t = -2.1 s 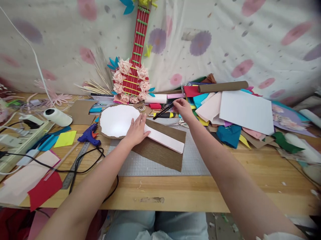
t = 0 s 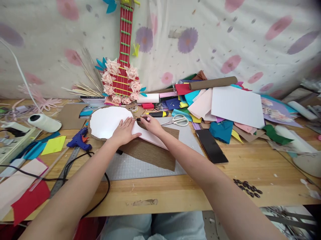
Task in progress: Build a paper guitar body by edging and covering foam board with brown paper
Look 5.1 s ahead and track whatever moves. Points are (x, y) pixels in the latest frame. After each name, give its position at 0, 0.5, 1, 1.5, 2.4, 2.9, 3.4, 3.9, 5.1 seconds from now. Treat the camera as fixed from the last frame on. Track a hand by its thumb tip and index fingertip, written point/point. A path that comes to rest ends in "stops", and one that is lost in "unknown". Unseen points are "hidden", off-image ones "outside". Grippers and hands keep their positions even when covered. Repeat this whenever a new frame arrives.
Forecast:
black marker pen: (143, 119) (144, 119) (144, 118) (144, 119) (147, 124) (149, 124) (144, 119) (150, 118) (148, 110)
right hand: (141, 119)/(141, 117) (141, 119)/(141, 117) (141, 119)/(141, 117) (140, 120)/(141, 117) (143, 137)/(142, 130) (144, 125)/(143, 121) (139, 120)/(139, 118) (150, 124)/(147, 120) (148, 119)/(144, 114)

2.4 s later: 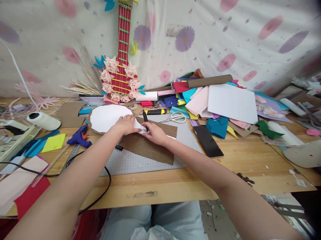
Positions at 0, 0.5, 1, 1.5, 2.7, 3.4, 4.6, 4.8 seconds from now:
foam guitar body with brown paper backing: (120, 121) (120, 121) (119, 121) (120, 121) (119, 122) (119, 123) (130, 119) (129, 121)
black marker pen: (146, 121) (148, 121) (143, 116) (149, 115) (147, 107) (163, 120) (157, 123) (156, 124)
left hand: (141, 130)/(134, 118) (141, 130)/(135, 118) (141, 129)/(135, 119) (141, 129)/(135, 118) (140, 131)/(134, 116) (140, 130)/(137, 124) (127, 115)/(132, 108) (131, 122)/(133, 114)
right hand: (142, 134)/(141, 127) (143, 122)/(142, 118) (139, 117)/(138, 115) (149, 121)/(146, 117) (147, 116)/(143, 111) (159, 121)/(159, 120) (158, 131)/(156, 129) (157, 133)/(154, 131)

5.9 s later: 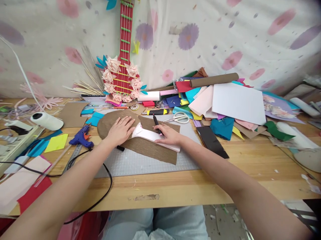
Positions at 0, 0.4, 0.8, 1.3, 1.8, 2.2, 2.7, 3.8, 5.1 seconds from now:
black marker pen: (157, 124) (150, 115) (145, 115) (145, 118) (147, 122) (150, 128) (158, 127) (155, 124) (187, 133)
right hand: (155, 142)/(153, 129) (148, 115)/(145, 115) (144, 113)/(143, 114) (141, 116)/(142, 115) (143, 122)/(143, 121) (148, 129)/(146, 126) (157, 127)/(154, 127) (155, 121)/(154, 126) (187, 129)/(187, 130)

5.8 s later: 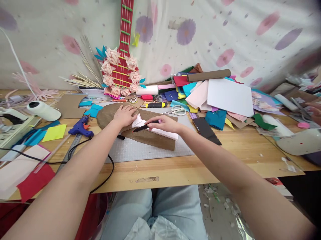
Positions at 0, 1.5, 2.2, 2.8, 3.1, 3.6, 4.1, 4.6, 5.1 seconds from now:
black marker pen: (146, 126) (133, 129) (136, 127) (149, 124) (156, 125) (171, 128) (187, 130) (159, 122) (152, 124)
right hand: (148, 126)/(144, 125) (134, 128)/(131, 128) (138, 126)/(136, 126) (151, 123)/(148, 123) (157, 124)/(154, 125) (172, 126)/(169, 126) (187, 129)/(185, 131) (162, 123)/(158, 121) (153, 125)/(150, 124)

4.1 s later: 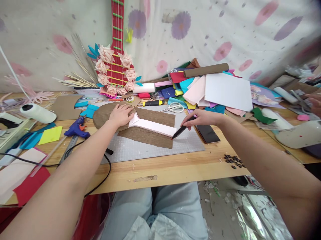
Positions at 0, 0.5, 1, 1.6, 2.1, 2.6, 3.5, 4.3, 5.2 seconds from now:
foam guitar body with brown paper backing: (124, 118) (124, 118) (123, 119) (123, 119) (123, 118) (123, 118) (116, 118) (99, 92) (110, 90)
black marker pen: (184, 127) (155, 120) (149, 123) (165, 125) (185, 124) (170, 109) (156, 102) (157, 111) (157, 111)
right hand: (184, 126)/(182, 128) (158, 121)/(154, 119) (149, 124)/(146, 123) (166, 125)/(163, 125) (185, 124)/(183, 124) (165, 111)/(164, 109) (164, 109)/(161, 105) (155, 118)/(152, 116) (175, 110)/(171, 106)

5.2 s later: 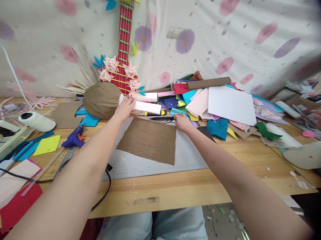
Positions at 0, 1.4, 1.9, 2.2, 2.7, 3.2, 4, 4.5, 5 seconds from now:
foam guitar body with brown paper backing: (113, 101) (109, 107) stops
brown crepe paper sheet: (150, 140) (148, 143) (130, 142) stops
white-handled scissors: (174, 121) (176, 132) (174, 133) (181, 146) (176, 142) (179, 146) (172, 143) (168, 143) (168, 143)
left hand: (132, 108)/(136, 100) (131, 136)/(130, 133) (113, 136)/(113, 118) (111, 136)/(112, 122) (112, 139)/(112, 124) (137, 140)/(138, 135) (153, 144)/(142, 129) (151, 143)/(139, 126) (150, 143)/(139, 127)
right hand: (178, 122)/(174, 117) (170, 132)/(178, 132) (166, 131)/(173, 134) (177, 147)/(178, 146) (170, 144)/(177, 143) (175, 149)/(181, 146) (171, 144)/(175, 146) (165, 144)/(170, 144) (164, 145)/(170, 145)

